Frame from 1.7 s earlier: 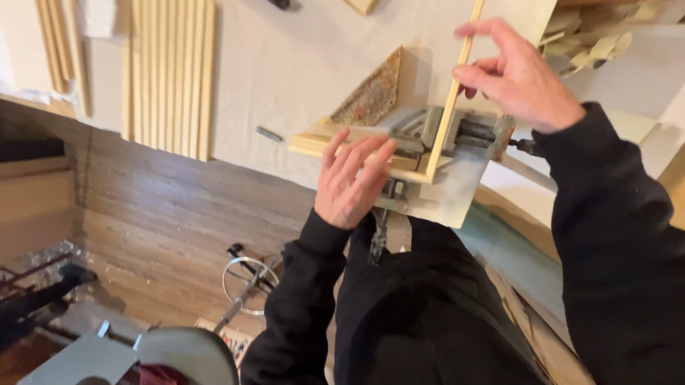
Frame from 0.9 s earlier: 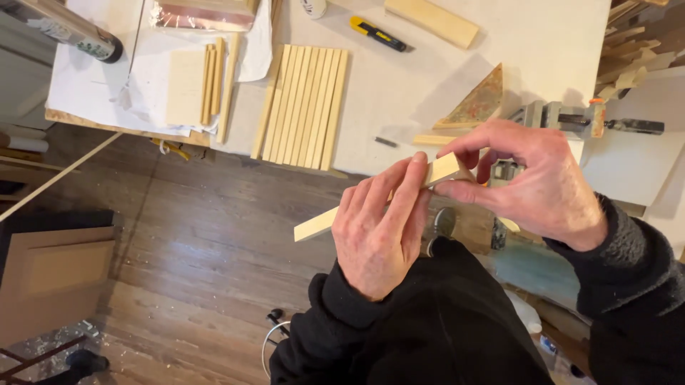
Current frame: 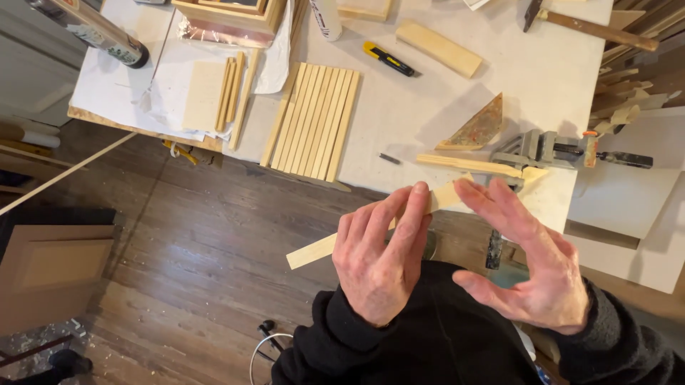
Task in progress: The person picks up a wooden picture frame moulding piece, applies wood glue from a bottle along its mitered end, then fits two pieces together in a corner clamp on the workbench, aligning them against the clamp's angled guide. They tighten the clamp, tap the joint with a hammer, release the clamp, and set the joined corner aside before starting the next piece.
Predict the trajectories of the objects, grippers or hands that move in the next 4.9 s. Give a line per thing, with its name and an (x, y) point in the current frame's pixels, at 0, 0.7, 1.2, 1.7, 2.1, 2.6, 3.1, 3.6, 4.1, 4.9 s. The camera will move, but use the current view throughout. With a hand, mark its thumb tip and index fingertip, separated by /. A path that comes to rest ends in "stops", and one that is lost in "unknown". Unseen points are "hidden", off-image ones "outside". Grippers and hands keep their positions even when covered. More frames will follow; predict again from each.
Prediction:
long wooden moulding strip: (377, 225) (400, 220) (348, 152) (361, 138) (353, 126) stops
yellow and black utility knife: (390, 60) (390, 60) (390, 60) (390, 60) (390, 60) (390, 60) (390, 60) (390, 60) (404, 57) (573, 184)
left hand: (423, 219)/(420, 183) (436, 218)/(433, 181) (332, 220)/(322, 214) (355, 202)/(346, 199) (369, 207)/(361, 203) (425, 203)/(433, 176) (457, 197)/(484, 165) (417, 175)/(416, 157) (404, 68)/(411, 61) (503, 181)/(517, 162)
right hand: (457, 272)/(498, 180) (533, 277)/(545, 181) (518, 243)/(513, 216) (508, 263)/(500, 240) (479, 262)/(469, 233) (446, 263)/(452, 199) (482, 262)/(476, 234) (540, 208)/(531, 221) (525, 243)/(522, 244) (547, 183)/(553, 171)

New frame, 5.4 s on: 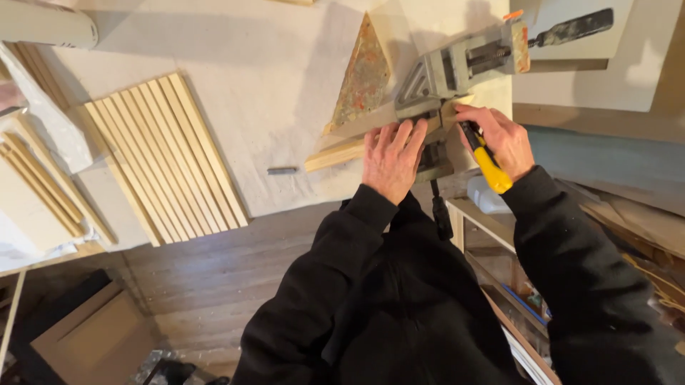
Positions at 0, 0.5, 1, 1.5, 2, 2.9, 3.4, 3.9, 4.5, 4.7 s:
yellow and black utility knife: (485, 156) (489, 162) (497, 158) (501, 163) (497, 169) (559, 154) (513, 210) (357, 145) (206, 43) (209, 43)
left hand: (419, 148)/(422, 123) (419, 148)/(423, 124) (422, 150)/(426, 125) (423, 150)/(427, 125) (425, 153)/(430, 126) (429, 153)/(430, 121) (429, 220)/(429, 213) (215, 289)/(236, 292) (194, 286)/(200, 274) (185, 283)/(198, 266)
right hand: (462, 140)/(458, 124) (468, 143)/(463, 129) (469, 133)/(468, 123) (469, 137)/(468, 127) (472, 140)/(470, 128) (489, 155)/(494, 143) (462, 209)/(466, 198) (348, 154)/(343, 152) (241, 70)/(219, 50) (235, 174)/(214, 162)

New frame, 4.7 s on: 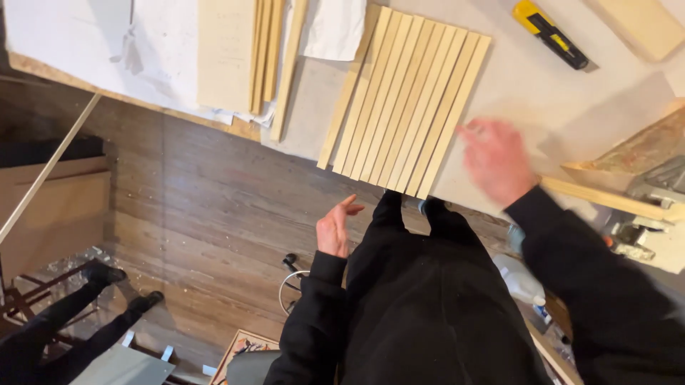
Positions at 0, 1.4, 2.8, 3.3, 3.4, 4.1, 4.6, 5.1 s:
long wooden moulding strip: (289, 66) (289, 66) (309, 59) (323, 60) (336, 64) (412, 100) (412, 116) (424, 120)
short wooden moulding strip: (258, 56) (258, 56) (258, 56) (258, 56) (258, 56) (256, 40) (237, 42) (246, 33)
left hand: (342, 207)/(353, 198) (359, 217)/(357, 211) (299, 115)/(297, 111) (332, 116)/(318, 101) (339, 115)/(326, 100) (269, 80)/(255, 65) (257, 76)/(241, 66) (257, 61)/(246, 51)
right hand: (473, 146)/(465, 125) (397, 164)/(392, 132) (362, 162)/(354, 138) (338, 160)/(344, 127) (347, 156)/(351, 131) (439, 190)/(440, 171) (460, 182)/(460, 163) (494, 177)/(493, 160)

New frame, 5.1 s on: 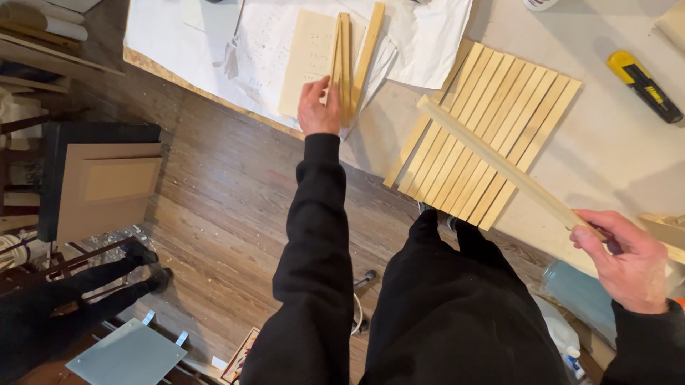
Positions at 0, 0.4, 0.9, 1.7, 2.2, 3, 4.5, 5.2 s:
long wooden moulding strip: (503, 166) (515, 166) (504, 159) (487, 171) (489, 153) (595, 196) (554, 236) (572, 222)
short wooden moulding strip: (333, 64) (336, 60) (345, 141) (547, 215) outside (657, 214) (674, 235) outside
left hand: (337, 90)/(328, 79) (331, 91)/(324, 87) (303, 139)/(306, 125) (494, 188)/(505, 179) (464, 204)/(469, 171) (537, 235)/(547, 193) (566, 231)/(622, 210) (583, 232)/(614, 200)
right hand: (576, 233)/(575, 215) (581, 235)/(581, 217) (572, 216)/(568, 199) (560, 241)/(550, 240) outside (582, 217)/(588, 196) (652, 225)/(684, 221) (616, 204)/(620, 184)

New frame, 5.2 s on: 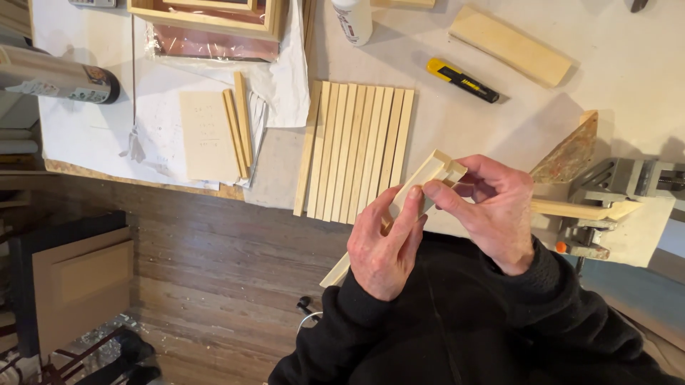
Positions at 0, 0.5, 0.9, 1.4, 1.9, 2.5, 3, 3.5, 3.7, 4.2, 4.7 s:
long wooden moulding strip: (387, 217) (389, 209) (391, 206) (376, 208) (338, 243) (406, 182) (364, 259) (333, 273) (326, 275) (325, 277) (322, 263)
short wooden moulding strip: (430, 192) (429, 185) (432, 182) (408, 181) (355, 223) (369, 239) (381, 253) (383, 259) (382, 257) (382, 250) (368, 234)
wooden sanding block: (511, 46) (511, 46) (511, 46) (511, 46) (513, 53) (420, 207) (485, 194) (543, 166) (436, 240) (392, 214) (506, 235)
left hand: (422, 217)/(418, 187) (424, 210)/(418, 180) (426, 207)/(419, 177) (407, 205)/(393, 174) (360, 242)/(340, 219) (387, 245)/(392, 226) (376, 272)/(378, 236) (367, 284)/(361, 251) (357, 285)/(354, 263) (368, 260)/(366, 244) (362, 256)/(352, 237)
right hand: (433, 186)/(435, 167) (433, 180)/(435, 163) (434, 176)/(437, 161) (449, 121)/(416, 132) (453, 80)/(468, 41) (437, 219)/(400, 210) (494, 210)/(464, 189) (559, 201)/(537, 177) (469, 248)/(428, 244) (406, 258)/(396, 214) (504, 267)/(512, 233)

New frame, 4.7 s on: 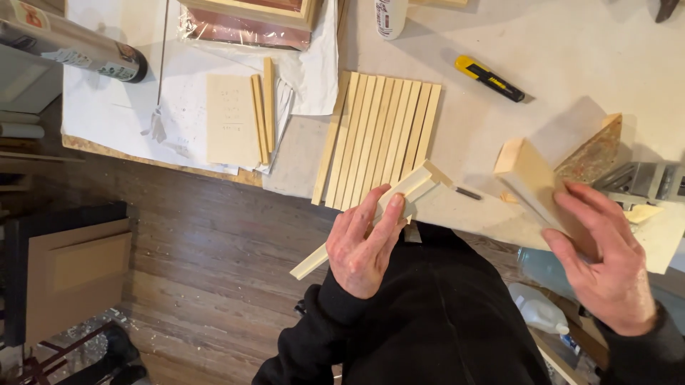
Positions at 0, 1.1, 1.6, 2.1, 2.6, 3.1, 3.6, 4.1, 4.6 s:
long wooden moulding strip: (364, 221) (397, 227) (373, 214) (378, 207) (381, 210) (379, 196) (372, 212) (380, 209) (383, 210)
short wooden moulding strip: (413, 192) (412, 224) (419, 189) (436, 181) (446, 183) (443, 164) (436, 179) (453, 160) (441, 195)
wooden sanding block: (548, 200) (525, 170) (495, 142) (570, 130) (581, 133) (580, 118) (597, 107) (522, 182) (576, 37)
left hand: (403, 218)/(399, 192) (408, 238)/(412, 208) (411, 222)/(404, 187) (411, 198)/(414, 180) (408, 199)/(424, 180) (401, 197)/(422, 177) (399, 192)/(416, 173) (417, 219)/(418, 186) (419, 224)/(416, 188)
right hand: (542, 235)/(554, 198) (501, 198)/(484, 180) (507, 196)/(544, 141) (541, 177)/(605, 120) (557, 176)/(617, 130) (560, 167)/(627, 124) (625, 151)/(629, 109) (510, 200)/(510, 184) (578, 65)/(582, 36)

